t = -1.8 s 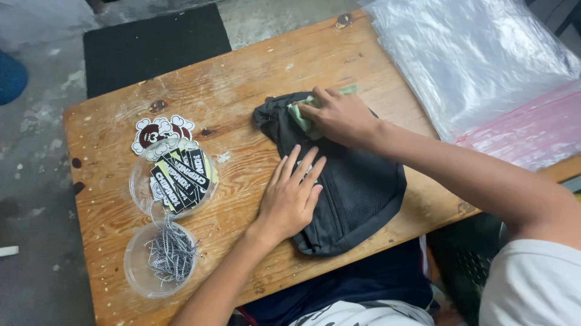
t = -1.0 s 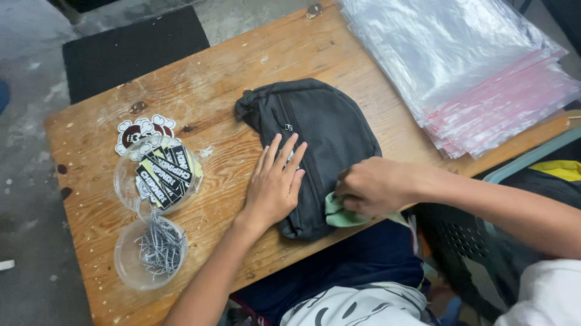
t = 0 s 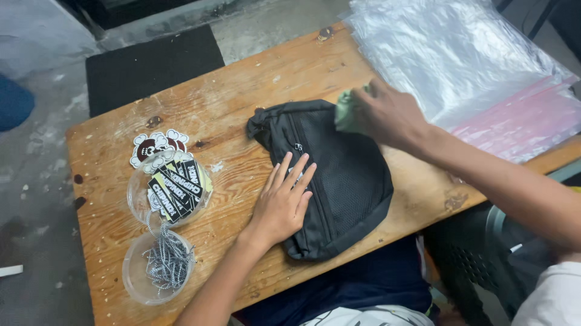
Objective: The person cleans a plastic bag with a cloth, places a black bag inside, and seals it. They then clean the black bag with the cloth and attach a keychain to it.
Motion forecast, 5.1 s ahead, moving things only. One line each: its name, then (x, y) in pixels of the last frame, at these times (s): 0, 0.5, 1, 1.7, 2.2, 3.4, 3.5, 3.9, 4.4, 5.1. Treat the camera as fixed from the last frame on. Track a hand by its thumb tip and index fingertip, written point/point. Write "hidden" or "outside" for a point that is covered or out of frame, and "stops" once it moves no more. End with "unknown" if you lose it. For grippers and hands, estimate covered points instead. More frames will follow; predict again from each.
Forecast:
green cloth: (349, 111) (273, 136) (305, 232) (425, 175) (345, 88) (411, 155) (390, 152) (405, 203) (352, 111) (343, 178)
left hand: (309, 194)/(316, 165) (309, 193)/(310, 162) (292, 189)/(283, 154) (340, 136)/(356, 111) (339, 117)/(345, 115) (386, 169)/(374, 178) (380, 162)/(372, 174) (385, 168)/(374, 182) (391, 173)/(378, 179) (303, 172)/(294, 148)
right hand: (358, 116)/(355, 99) (283, 136)/(274, 130) (324, 238)/(314, 234) (434, 172)/(421, 153) (354, 82)/(347, 69) (422, 149)/(413, 133) (398, 151)/(391, 134) (408, 195)/(399, 183) (364, 126)/(358, 119) (353, 177)/(342, 165)

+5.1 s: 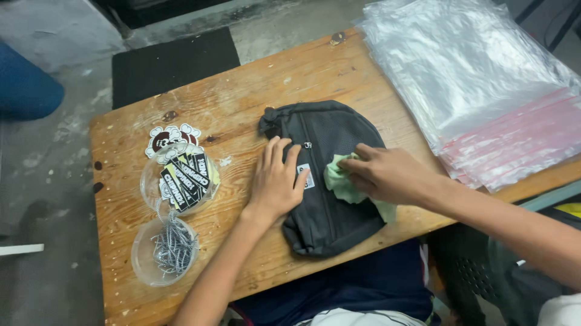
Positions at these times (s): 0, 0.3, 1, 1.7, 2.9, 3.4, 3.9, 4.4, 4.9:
black zippered bag: (331, 177) (338, 172) (337, 167) (336, 171) (336, 178) (330, 176) (334, 116) (331, 160) (327, 162)
green cloth: (345, 179) (319, 99) (337, 249) (387, 132) (379, 233) (382, 207) (415, 95) (361, 100) (296, 132)
left hand: (306, 171)/(298, 148) (305, 172)/(298, 150) (291, 170)/(293, 148) (311, 185)/(320, 158) (309, 188)/(321, 161) (309, 187)/(317, 162) (291, 181)/(287, 180) (300, 173)/(286, 176) (305, 177)/(302, 159)
right hand: (355, 179)/(345, 166) (329, 99)/(323, 88) (349, 247)/(331, 243) (401, 144)/(392, 124) (388, 232)/(376, 220) (397, 209)/(378, 202) (402, 92)/(408, 91) (357, 102)/(359, 94) (311, 146)/(311, 127)

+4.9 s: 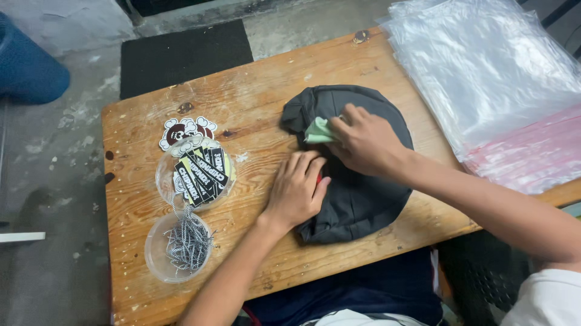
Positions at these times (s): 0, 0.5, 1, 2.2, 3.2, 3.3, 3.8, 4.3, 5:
green cloth: (320, 131) (322, 132) (311, 109) (370, 111) (366, 224) (390, 184) (335, 172) (352, 177) (379, 162)
left hand: (328, 178)/(326, 160) (316, 173)/(319, 167) (315, 173)/(313, 151) (332, 187)/(342, 168) (333, 191)/(346, 171) (333, 191)/(346, 170) (320, 187)/(327, 164) (321, 195)/(321, 166) (322, 192)/(330, 156)
right hand: (333, 147)/(335, 128) (337, 146)/(340, 132) (317, 134)/(316, 114) (383, 121)/(376, 105) (375, 220)/(360, 206) (398, 185)/(386, 165) (343, 167)/(337, 159) (340, 203)/(332, 190) (394, 184)/(390, 162)

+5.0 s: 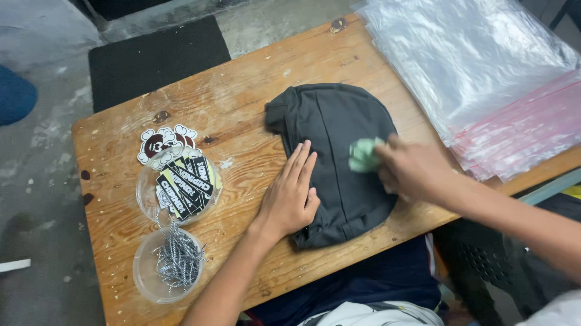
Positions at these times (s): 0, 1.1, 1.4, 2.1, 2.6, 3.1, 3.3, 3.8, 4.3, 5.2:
green cloth: (366, 155) (376, 204) (319, 152) (315, 267) (329, 181) (364, 116) (379, 191) (305, 143) (423, 174) (389, 128)
left hand: (311, 193)/(316, 154) (313, 192)/(321, 157) (305, 183)/(311, 153) (300, 180)/(309, 145) (317, 190)/(321, 158) (319, 188)/(317, 154) (318, 187)/(317, 154) (313, 185)/(310, 161) (334, 178)/(323, 164) (383, 148)/(374, 165)
right hand: (383, 176)/(377, 153) (399, 217)/(384, 202) (335, 164)/(327, 148) (328, 266)/(311, 259) (338, 180)/(339, 174) (378, 127)/(379, 114) (400, 210)/(394, 187) (321, 151)/(319, 130) (434, 177)/(426, 161) (396, 128)/(396, 113)

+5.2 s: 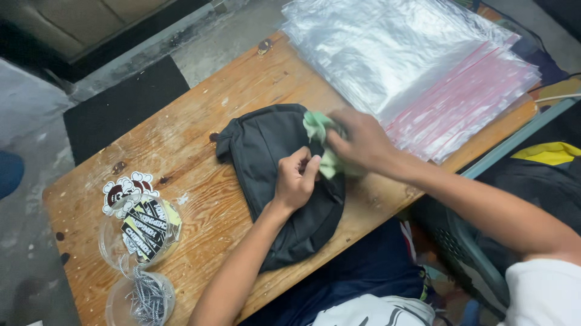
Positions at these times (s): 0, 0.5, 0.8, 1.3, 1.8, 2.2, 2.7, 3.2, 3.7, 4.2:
black zippered bag: (286, 183) (283, 183) (284, 184) (285, 183) (285, 184) (281, 187) (300, 179) (267, 182) (281, 191) (280, 195)
green cloth: (321, 136) (322, 151) (357, 213) (284, 94) (381, 274) (299, 191) (233, 186) (218, 167) (309, 165) (386, 36)
left hand: (316, 158)/(314, 175) (311, 157)/(307, 171) (312, 154)/(308, 173) (314, 156)/(306, 173) (321, 153)/(313, 169) (269, 176)/(276, 169) (179, 198)/(190, 186) (156, 213)/(166, 202) (287, 213)/(288, 187) (273, 229)/(272, 207)
right hand: (326, 135)/(325, 120) (340, 174)/(331, 157) (369, 218)/(362, 210) (293, 101)/(292, 88) (389, 271)/(401, 263) (322, 199)/(307, 176) (251, 190)/(252, 171) (238, 182)/(231, 154) (318, 172)/(313, 152) (385, 61)/(410, 19)

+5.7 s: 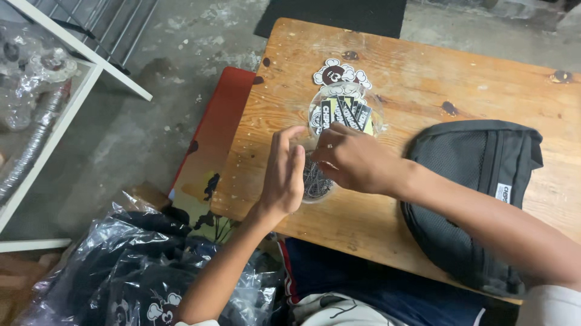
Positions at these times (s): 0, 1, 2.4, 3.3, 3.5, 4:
skull-and-crossbones tag: (333, 74) (333, 75) (484, 188) (457, 202) stops
thin keychain cord: hidden (342, 49) outside (519, 212) stops
left hand: (296, 145)/(304, 126) (321, 62)/(330, 66) (535, 198)/(520, 188) (499, 207)/(489, 201) stops
right hand: (319, 166)/(317, 164) (336, 44)/(356, 49) outside (520, 213)/(510, 213) (531, 210)/(520, 212) (521, 212)/(514, 217)

